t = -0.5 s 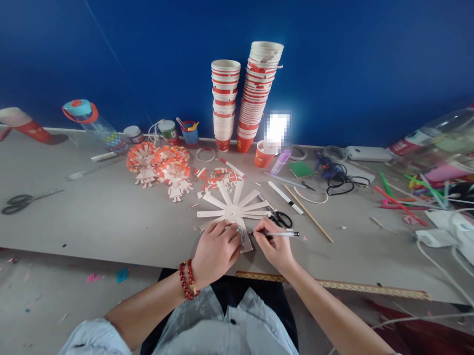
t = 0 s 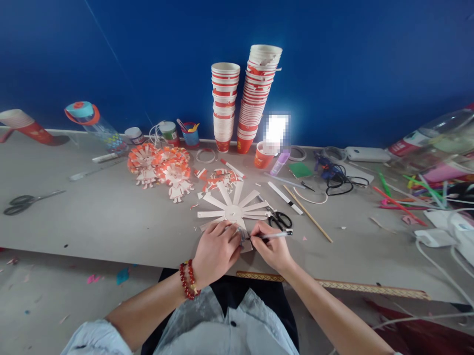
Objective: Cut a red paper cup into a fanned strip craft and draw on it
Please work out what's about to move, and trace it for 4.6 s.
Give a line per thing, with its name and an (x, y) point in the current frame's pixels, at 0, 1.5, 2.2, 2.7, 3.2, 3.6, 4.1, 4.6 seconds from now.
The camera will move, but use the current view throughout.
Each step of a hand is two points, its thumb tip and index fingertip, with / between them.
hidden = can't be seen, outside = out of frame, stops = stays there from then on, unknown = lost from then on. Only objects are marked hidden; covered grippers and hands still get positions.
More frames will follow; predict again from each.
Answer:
black and white pen: (271, 236) (269, 243) (267, 239) (255, 225) (253, 225) (252, 227) (253, 227) (255, 223)
left hand: (241, 246)/(243, 237) (235, 251)/(243, 234) (245, 280)/(243, 242) (246, 288)/(241, 242) (245, 291)/(240, 242) stops
right hand: (254, 236)/(255, 241) (250, 232)/(245, 229) (249, 230)/(246, 227) (240, 223)/(240, 226) (239, 224)/(238, 225) (238, 225)/(238, 227) (239, 225)/(238, 229) (240, 223)/(238, 224)

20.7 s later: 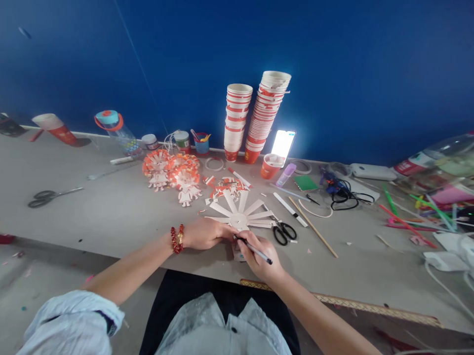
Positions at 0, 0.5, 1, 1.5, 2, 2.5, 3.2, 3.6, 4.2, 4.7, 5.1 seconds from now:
black and white pen: (256, 250) (255, 261) (263, 253) (258, 243) (255, 245) (255, 246) (255, 246) (267, 246) (259, 245) (252, 232) (253, 231)
left hand: (224, 237)/(240, 244) (224, 231)/(235, 228) (223, 233)/(235, 231) (222, 234)/(232, 229) (221, 235)/(231, 230) (221, 237)/(232, 232) (222, 238)/(232, 234) (224, 240)/(235, 238) (227, 247)/(235, 246) (221, 249)/(232, 248) (220, 249)/(231, 248)
right hand: (242, 242)/(237, 241) (242, 241)/(237, 242) (248, 238)/(240, 232) (244, 241)/(243, 245) (242, 241)/(241, 245) (242, 243)/(242, 247) (243, 244)/(243, 249) (250, 238)/(247, 240) (246, 236)/(242, 235) (242, 237)/(238, 236) (242, 237)/(240, 239)

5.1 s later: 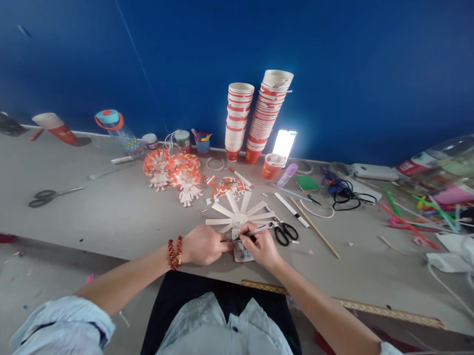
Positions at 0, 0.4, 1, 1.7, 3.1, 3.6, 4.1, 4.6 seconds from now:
black and white pen: (255, 232) (254, 231) (255, 230) (256, 230) (267, 262) (275, 262) (264, 249) (262, 251)
left hand: (221, 249)/(233, 249) (222, 249)/(234, 248) (222, 250)/(231, 249) (222, 250)/(234, 248) (227, 242)/(243, 239) (228, 250)/(246, 249) stops
right hand: (244, 237)/(242, 240) (244, 237)/(241, 241) (243, 235)/(242, 238) (245, 232)/(244, 236) (255, 245)/(246, 243) (260, 247)/(247, 240) (251, 252)/(249, 255) (250, 252)/(247, 254)

